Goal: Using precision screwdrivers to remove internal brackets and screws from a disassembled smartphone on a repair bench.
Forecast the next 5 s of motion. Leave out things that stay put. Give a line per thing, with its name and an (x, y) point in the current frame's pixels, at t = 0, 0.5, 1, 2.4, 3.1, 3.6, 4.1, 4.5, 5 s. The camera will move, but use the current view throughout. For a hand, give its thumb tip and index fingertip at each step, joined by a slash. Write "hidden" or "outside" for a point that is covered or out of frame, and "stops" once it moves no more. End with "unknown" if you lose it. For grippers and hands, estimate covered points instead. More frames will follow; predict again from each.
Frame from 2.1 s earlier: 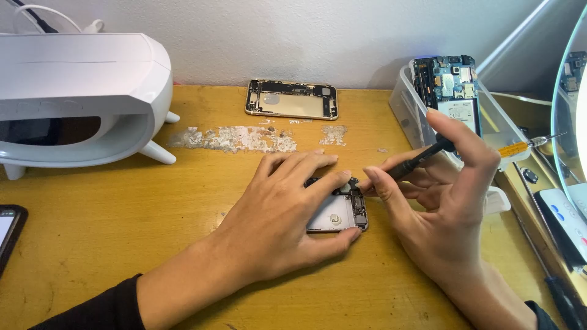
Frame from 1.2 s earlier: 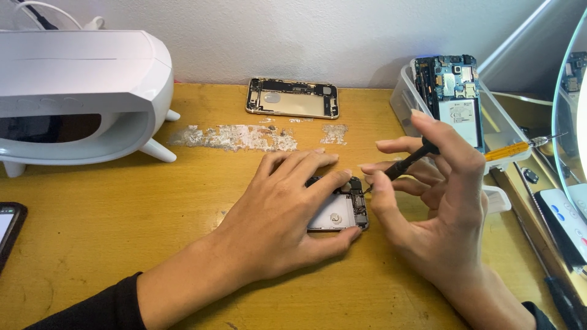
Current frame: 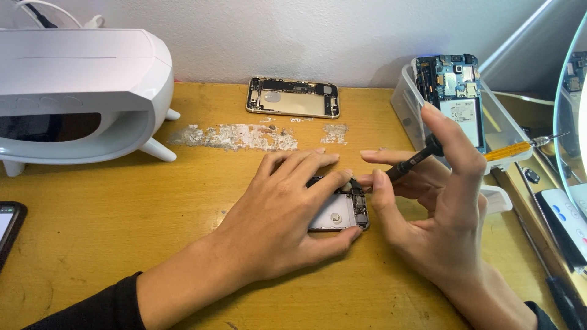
black precision screwdriver: (403, 168) (402, 169) (421, 157) (405, 167) (404, 168) (439, 145) (398, 173) (399, 170) (409, 171)
right hand: (374, 178)/(428, 116) (365, 180)/(423, 123) (386, 158)/(452, 108) (370, 175)/(438, 120) (369, 180)/(431, 124) (414, 144)/(435, 119) (376, 175)/(393, 167) (376, 171)/(394, 166) (538, 165)/(525, 129)

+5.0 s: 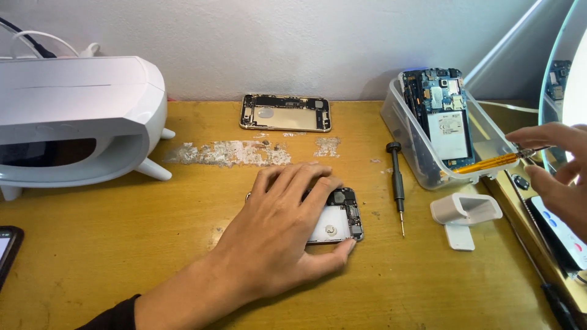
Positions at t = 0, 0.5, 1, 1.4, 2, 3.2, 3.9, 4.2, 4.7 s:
gold precision screwdriver: (493, 162) (551, 87) (324, 193) (324, 191) (325, 202) (368, 182) (359, 188) (353, 188) (354, 186)
left hand: (353, 246)/(338, 189) (351, 247)/(335, 189) (328, 212)/(318, 206) (320, 210)/(320, 219) (335, 211)/(295, 186) (353, 247)/(340, 190) stops
right hand: (528, 171)/(514, 137) (546, 125)/(561, 112) (324, 249)/(316, 230) (330, 231)/(347, 233) (320, 243)/(379, 151) (359, 205)/(415, 132) (352, 207)/(398, 144) (351, 197)/(393, 147) (352, 197)/(384, 143)

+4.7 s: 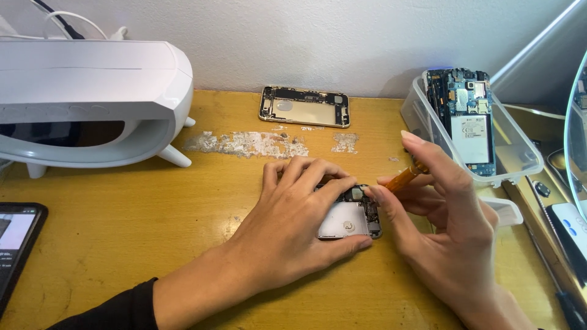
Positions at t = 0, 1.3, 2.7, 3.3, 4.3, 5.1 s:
left hand: (371, 245)/(358, 187) (371, 245)/(358, 187) (371, 245)/(357, 188) (370, 244)/(368, 202) stops
right hand: (374, 194)/(412, 142) (375, 193)/(419, 142) (381, 191)/(426, 137) (379, 196)/(421, 137) (378, 192)/(417, 136) (381, 197)/(416, 142)

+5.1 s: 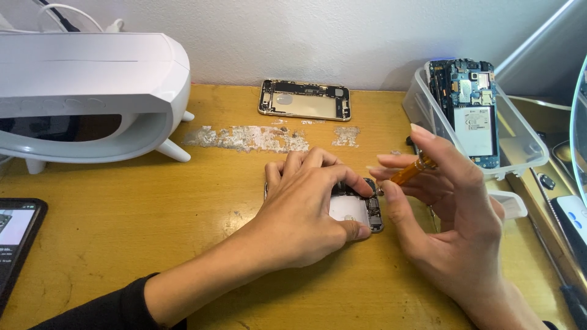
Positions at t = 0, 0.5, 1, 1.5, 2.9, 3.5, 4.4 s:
gold precision screwdriver: (406, 174) (409, 176) (409, 172) (408, 180) (408, 176) (420, 177) (446, 163)
right hand: (384, 191)/(420, 134) (383, 187)/(424, 137) (390, 189)/(431, 127) (387, 185)/(425, 141) (399, 192)/(430, 133) (395, 188)/(447, 135) (419, 167)/(481, 117)

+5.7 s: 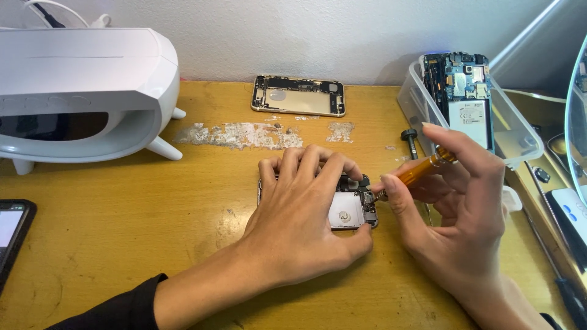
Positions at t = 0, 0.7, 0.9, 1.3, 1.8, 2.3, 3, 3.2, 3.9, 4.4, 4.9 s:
gold precision screwdriver: (415, 173) (402, 183) (404, 176) (401, 182) (403, 183) (407, 177) (404, 179) (405, 175) (410, 176) (434, 159) (433, 159)
left hand: (368, 231)/(355, 185) (369, 232)/(354, 187) (368, 232)/(355, 186) (368, 231)/(353, 188) (368, 233)/(354, 189) (369, 233)/(353, 186) (370, 232)/(353, 189) (369, 233)/(354, 188) (369, 233)/(354, 189) (373, 240)/(377, 191) (374, 248)/(383, 191)
right hand: (385, 185)/(429, 134) (371, 196)/(411, 147) (381, 190)/(412, 135) (370, 192)/(410, 141) (383, 183)/(407, 148) (384, 183)/(417, 136) (379, 192)/(414, 137) (387, 192)/(414, 136) (378, 196)/(431, 126) (401, 169)/(462, 110) (399, 171)/(458, 111)

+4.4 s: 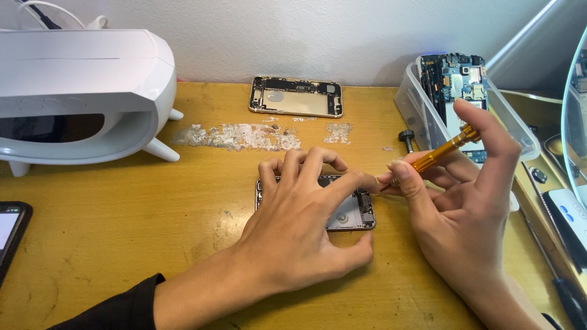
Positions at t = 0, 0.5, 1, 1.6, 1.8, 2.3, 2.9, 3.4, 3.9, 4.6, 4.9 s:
gold precision screwdriver: (430, 159) (430, 159) (431, 159) (408, 178) (407, 178) (393, 185) (399, 177) stops
left hand: (370, 240)/(374, 191) (371, 248)/(380, 192) (371, 245)/(378, 188) (367, 235)/(353, 178) (366, 236)/(353, 179) (366, 233)/(353, 181) (367, 235)/(355, 180) (368, 234)/(351, 183) stops
right hand: (398, 169)/(458, 110) (396, 171)/(453, 111) (399, 168)/(457, 111) (373, 194)/(427, 134) (369, 197)/(423, 134) (364, 200)/(405, 143) (378, 195)/(410, 132) (373, 194)/(414, 137) (380, 193)/(411, 142) (376, 197)/(408, 136) (375, 197)/(417, 138)

